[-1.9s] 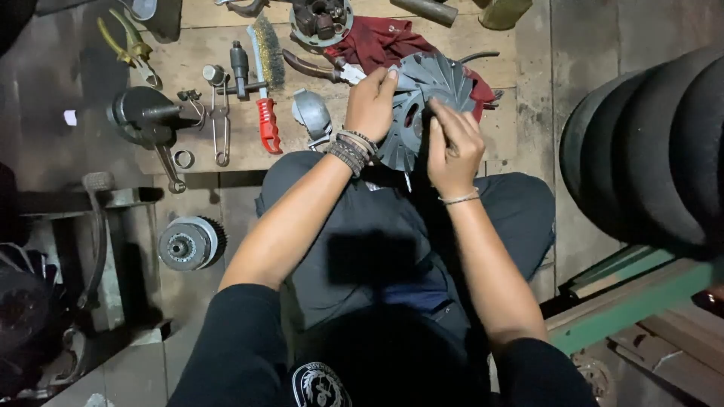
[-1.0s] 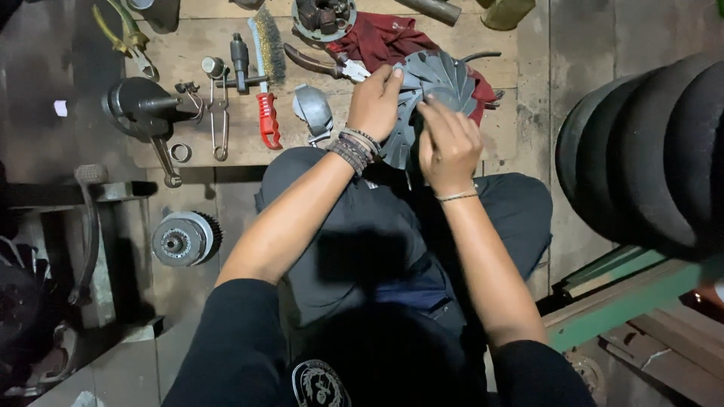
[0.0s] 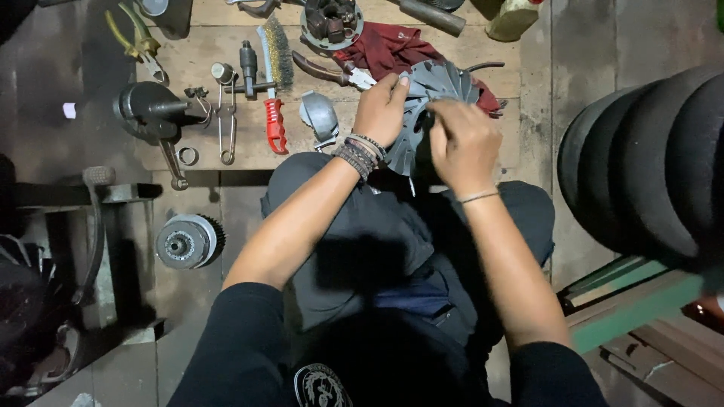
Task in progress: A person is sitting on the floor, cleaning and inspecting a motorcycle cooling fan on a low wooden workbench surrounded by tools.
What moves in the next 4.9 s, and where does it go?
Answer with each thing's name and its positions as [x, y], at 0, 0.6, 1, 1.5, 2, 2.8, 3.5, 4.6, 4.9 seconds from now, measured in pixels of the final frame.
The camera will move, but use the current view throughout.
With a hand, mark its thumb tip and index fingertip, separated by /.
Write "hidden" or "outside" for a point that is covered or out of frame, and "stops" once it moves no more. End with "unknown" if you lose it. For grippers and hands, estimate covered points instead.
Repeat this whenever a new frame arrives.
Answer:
thin metal scraping tool: [439, 121] [455, 124] [458, 87] [450, 143] [457, 88] [465, 115] [435, 141] [449, 144] [453, 145]
left hand: [405, 78]/[402, 98] [406, 79]/[397, 78] [403, 79]/[398, 79] [407, 77]/[397, 78] [405, 79]/[397, 78] [406, 80]/[404, 82] [405, 79]/[393, 80] [408, 84]/[405, 74] [409, 87]/[405, 76]
right hand: [446, 122]/[428, 107] [450, 114]/[436, 109] [447, 93]/[436, 84] [441, 129]/[430, 119] [446, 91]/[435, 90] [449, 109]/[439, 112] [433, 128]/[420, 117] [439, 128]/[429, 123] [448, 134]/[437, 125]

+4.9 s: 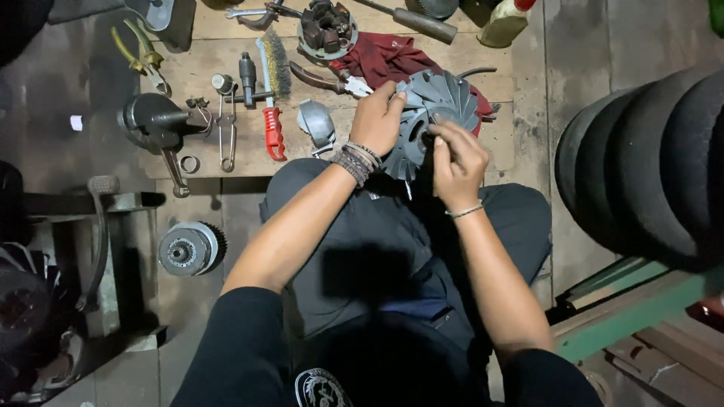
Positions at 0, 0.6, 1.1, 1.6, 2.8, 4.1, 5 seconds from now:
thin metal scraping tool: [446, 147] [459, 102] [449, 150] [462, 121] [450, 105] [456, 98] [465, 118]
left hand: [402, 92]/[399, 82] [400, 94]/[399, 83] [398, 94]/[396, 86] [398, 93]/[388, 107] [398, 92]/[397, 89] [397, 93]/[385, 108] [397, 93]/[399, 97]
right hand: [441, 136]/[429, 128] [445, 105]/[432, 106] [438, 137]/[427, 125] [450, 119]/[432, 118] [439, 109]/[427, 108] [455, 99]/[437, 92] [445, 113]/[436, 101]

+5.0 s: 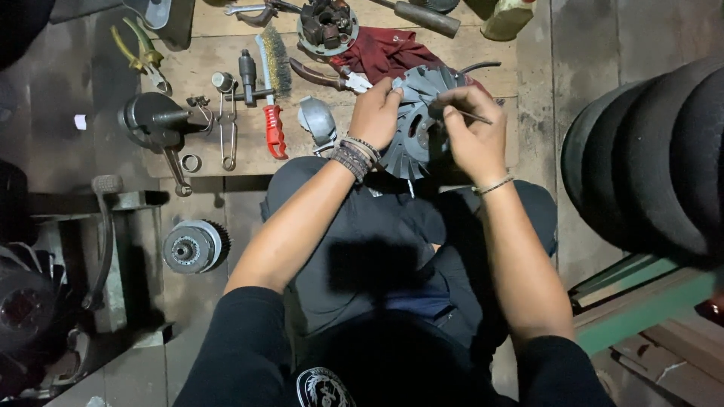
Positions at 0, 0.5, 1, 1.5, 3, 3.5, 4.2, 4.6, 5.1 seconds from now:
thin metal scraping tool: [467, 114] [440, 100] [451, 148] [458, 103] [502, 153] [508, 154] [466, 99] [461, 121] [455, 146]
left hand: [399, 89]/[401, 93] [395, 92]/[388, 106] [399, 89]/[394, 82] [398, 89]/[397, 84] [392, 92]/[391, 89] [392, 92]/[391, 91] [398, 91]/[396, 87] [399, 90]/[389, 83] [397, 92]/[387, 85]
right hand: [447, 109]/[437, 98] [443, 106]/[422, 105] [443, 135]/[431, 127] [445, 105]/[431, 105] [498, 144]/[491, 142] [522, 144]/[515, 146] [450, 97]/[450, 75] [427, 108]/[420, 101] [442, 130]/[437, 116]

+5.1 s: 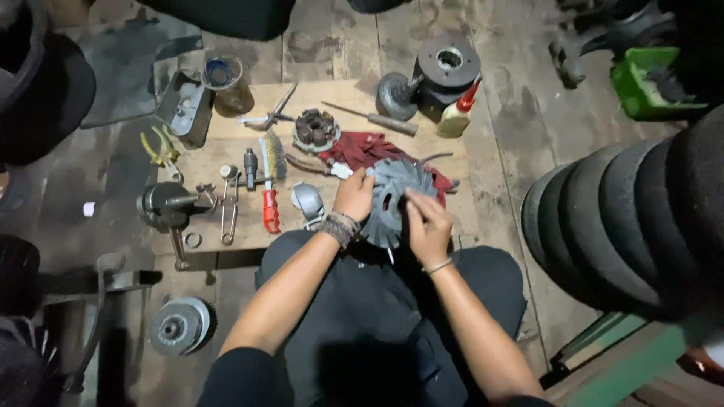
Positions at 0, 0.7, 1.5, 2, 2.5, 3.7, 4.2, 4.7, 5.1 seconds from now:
thin metal scraping tool: [421, 215] [427, 175] [410, 189] [423, 208] [409, 192] [406, 213] [412, 185] [405, 217] [424, 182]
right hand: [409, 203]/[404, 192] [417, 175]/[409, 164] [400, 184]/[389, 176] [410, 198]/[405, 187] [398, 188]/[388, 179] [395, 201]/[386, 190] [402, 184]/[393, 180] [396, 204]/[388, 195] [411, 183]/[401, 185]

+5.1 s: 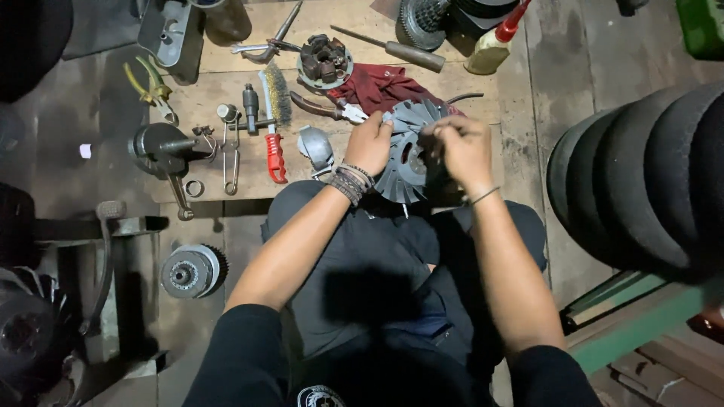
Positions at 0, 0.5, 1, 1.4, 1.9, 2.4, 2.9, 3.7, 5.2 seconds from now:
thin metal scraping tool: [452, 130] [444, 150] [436, 171] [450, 131] [439, 120] [431, 171] [435, 124] [432, 168] [431, 135]
right hand: [436, 130]/[425, 133] [415, 151]/[415, 146] [426, 157]/[415, 155] [430, 131]/[422, 138] [427, 124]/[416, 132] [423, 160]/[412, 157] [420, 127]/[415, 128] [423, 156]/[413, 149] [421, 136]/[409, 130]

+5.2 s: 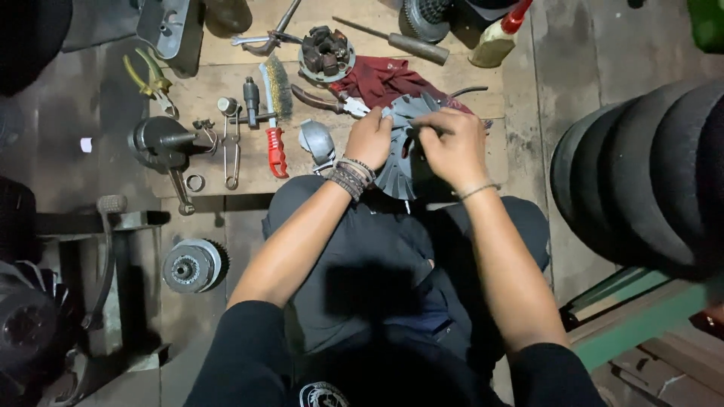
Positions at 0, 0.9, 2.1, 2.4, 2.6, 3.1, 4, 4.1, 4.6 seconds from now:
thin metal scraping tool: [436, 130] [442, 131] [415, 123] [414, 166] [431, 159] [427, 127] [439, 113] [443, 117] [438, 158]
right hand: [425, 131]/[413, 125] [427, 131]/[416, 126] [410, 124]/[401, 115] [414, 155]/[400, 144] [424, 149]/[408, 141] [415, 124]/[411, 124] [427, 115]/[411, 114] [431, 120]/[417, 110] [426, 147]/[415, 138]

